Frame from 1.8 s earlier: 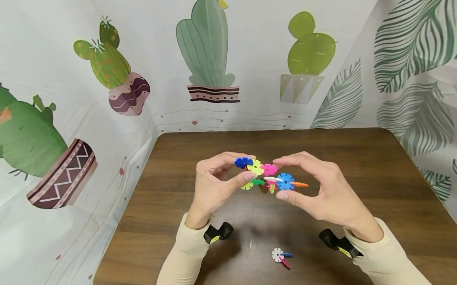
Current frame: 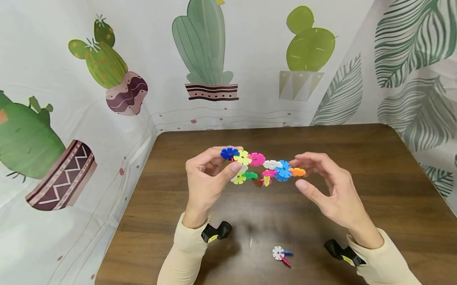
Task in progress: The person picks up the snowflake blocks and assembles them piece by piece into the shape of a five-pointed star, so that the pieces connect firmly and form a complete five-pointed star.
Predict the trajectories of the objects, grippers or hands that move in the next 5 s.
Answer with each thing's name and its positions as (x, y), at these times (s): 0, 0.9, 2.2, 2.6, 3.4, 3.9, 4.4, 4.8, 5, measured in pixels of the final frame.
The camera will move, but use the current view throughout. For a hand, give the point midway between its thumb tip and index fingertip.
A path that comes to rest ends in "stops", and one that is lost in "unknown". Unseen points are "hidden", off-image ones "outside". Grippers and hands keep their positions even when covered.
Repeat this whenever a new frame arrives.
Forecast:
small white, blue and pink snowflake block cluster: (281, 255) (280, 256) (281, 233) (288, 228) (298, 206) (300, 205) (297, 202) (294, 194) (297, 184)
left hand: (239, 159) (231, 156) (239, 157) (239, 157) (240, 157) (243, 160) (247, 162) stops
right hand: (298, 171) (278, 249) (278, 235) (283, 228) (300, 206) (306, 204) (305, 201) (307, 191) (313, 182)

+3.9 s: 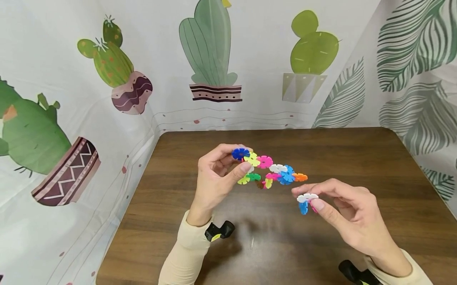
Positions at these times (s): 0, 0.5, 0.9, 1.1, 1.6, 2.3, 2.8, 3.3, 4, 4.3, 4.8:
large multicolored snowflake block assembly: (265, 170) (268, 171) (268, 173) (269, 175) (269, 176) (270, 176) (270, 177) (273, 178) (271, 183) stops
small white, blue and pink snowflake block cluster: (307, 202) (306, 198) (303, 190) (305, 180) (302, 171) (295, 167) (291, 167) (291, 167) (284, 171) (282, 173) (279, 174)
left hand: (249, 158) (252, 161) (253, 162) (254, 163) (254, 165) (256, 166) (257, 169) (263, 170) (267, 178) (264, 181) (262, 182)
right hand: (311, 203) (310, 199) (313, 189) (319, 180) (315, 172) (307, 168) (303, 168) (303, 169) (296, 173) (293, 175) (293, 176)

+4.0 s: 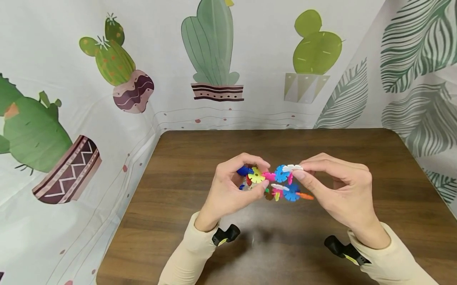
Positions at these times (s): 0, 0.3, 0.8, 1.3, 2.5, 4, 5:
small white, blue and pink snowflake block cluster: (287, 173) (285, 174) (283, 175) (283, 175) (284, 175) (271, 158) (274, 166)
left hand: (269, 179) (266, 182) (264, 183) (263, 184) (265, 186) (256, 166) (264, 165)
right hand: (298, 174) (295, 176) (295, 177) (295, 178) (295, 178) (286, 182) (289, 179)

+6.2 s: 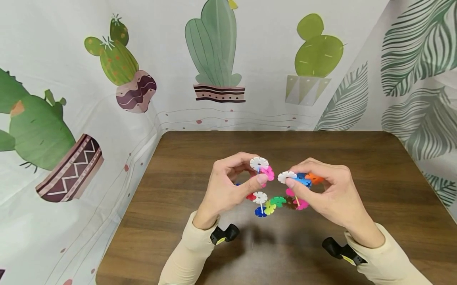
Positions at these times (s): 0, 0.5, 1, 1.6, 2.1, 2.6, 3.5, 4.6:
large multicolored snowflake block assembly: (277, 193) (277, 193) (276, 194) (276, 195) (276, 195) (278, 195) (283, 196) (286, 189)
small white, blue and pink snowflake block cluster: (261, 167) (263, 167) (265, 168) (266, 169) (266, 168) (267, 169) (270, 168) (284, 159)
left hand: (266, 172) (266, 174) (268, 177) (270, 178) (269, 177) (272, 177) (275, 175) (272, 169)
right hand: (287, 183) (286, 186) (283, 187) (283, 187) (282, 188) (283, 189) (286, 186) (298, 177)

